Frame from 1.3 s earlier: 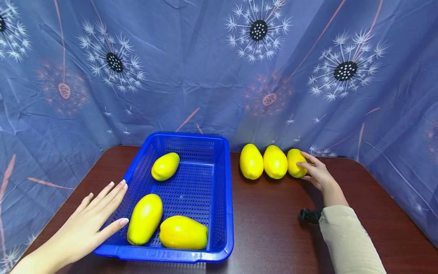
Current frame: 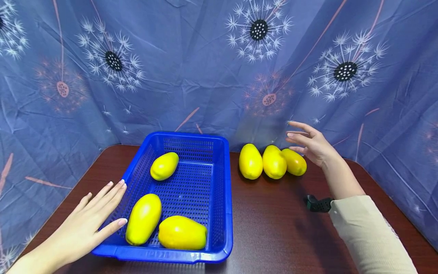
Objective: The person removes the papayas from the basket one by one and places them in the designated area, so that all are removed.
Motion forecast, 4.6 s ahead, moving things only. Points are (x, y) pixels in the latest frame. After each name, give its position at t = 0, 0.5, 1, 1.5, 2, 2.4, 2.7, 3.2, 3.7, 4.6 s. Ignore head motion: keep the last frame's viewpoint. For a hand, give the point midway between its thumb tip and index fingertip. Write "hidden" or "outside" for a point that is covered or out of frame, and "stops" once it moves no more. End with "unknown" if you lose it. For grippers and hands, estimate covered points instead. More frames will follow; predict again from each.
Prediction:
yellow papaya: (182, 233) (182, 233) (182, 233) (182, 233) (180, 233) (180, 233) (180, 233) (179, 228) (180, 217) (218, 170)
right hand: (294, 127) (247, 141) (205, 176) (185, 208) (179, 229) (179, 231) (178, 231) (178, 224) (180, 211) (224, 161)

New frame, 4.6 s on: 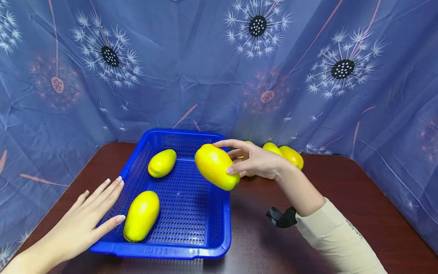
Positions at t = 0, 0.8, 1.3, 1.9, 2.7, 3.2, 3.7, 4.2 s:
yellow papaya: (217, 167) (268, 168) (268, 186) (263, 198) stops
right hand: (223, 158) (277, 161) (277, 179) (271, 191) stops

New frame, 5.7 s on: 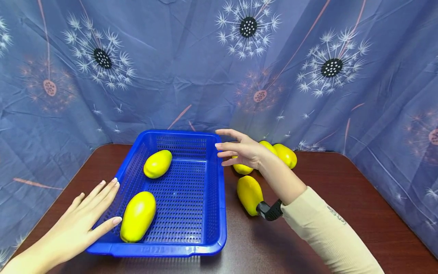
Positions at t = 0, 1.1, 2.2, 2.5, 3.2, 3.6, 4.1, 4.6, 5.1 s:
yellow papaya: (157, 164) (157, 164) (155, 164) (155, 165) (147, 161) (149, 155) (162, 140) (183, 136) (210, 140)
right hand: (222, 138) (171, 140) (161, 156) (157, 157) (147, 152) (150, 143) (165, 128) (188, 123) (217, 128)

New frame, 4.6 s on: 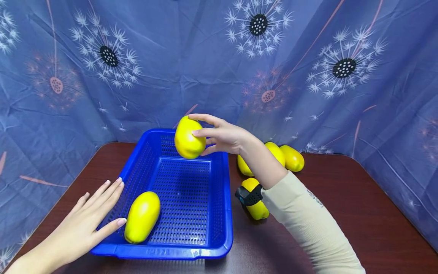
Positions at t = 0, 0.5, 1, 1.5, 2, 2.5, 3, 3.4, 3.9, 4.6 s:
yellow papaya: (190, 137) (218, 142) (245, 151) (272, 161) (288, 167) (294, 176) (294, 186) (292, 193) (287, 201) (283, 198)
right hand: (195, 124) (225, 129) (253, 137) (281, 151) (298, 157) (304, 167) (303, 178) (301, 185) (294, 192) (290, 189)

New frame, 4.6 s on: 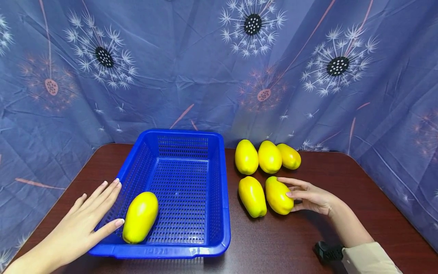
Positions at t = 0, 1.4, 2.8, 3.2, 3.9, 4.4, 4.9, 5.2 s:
right hand: (286, 186) (284, 152) (169, 151) (148, 178) (142, 205) (138, 211) (138, 210) (138, 205)

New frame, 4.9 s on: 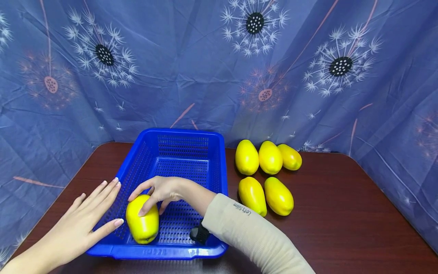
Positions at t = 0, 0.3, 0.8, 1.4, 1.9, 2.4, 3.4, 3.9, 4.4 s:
yellow papaya: (142, 219) (141, 216) (141, 212) (143, 205) (147, 196) (153, 184) (208, 160) (238, 156) (262, 153)
right hand: (137, 210) (137, 205) (136, 201) (138, 194) (144, 184) (152, 169) (212, 145) (244, 141) (270, 138)

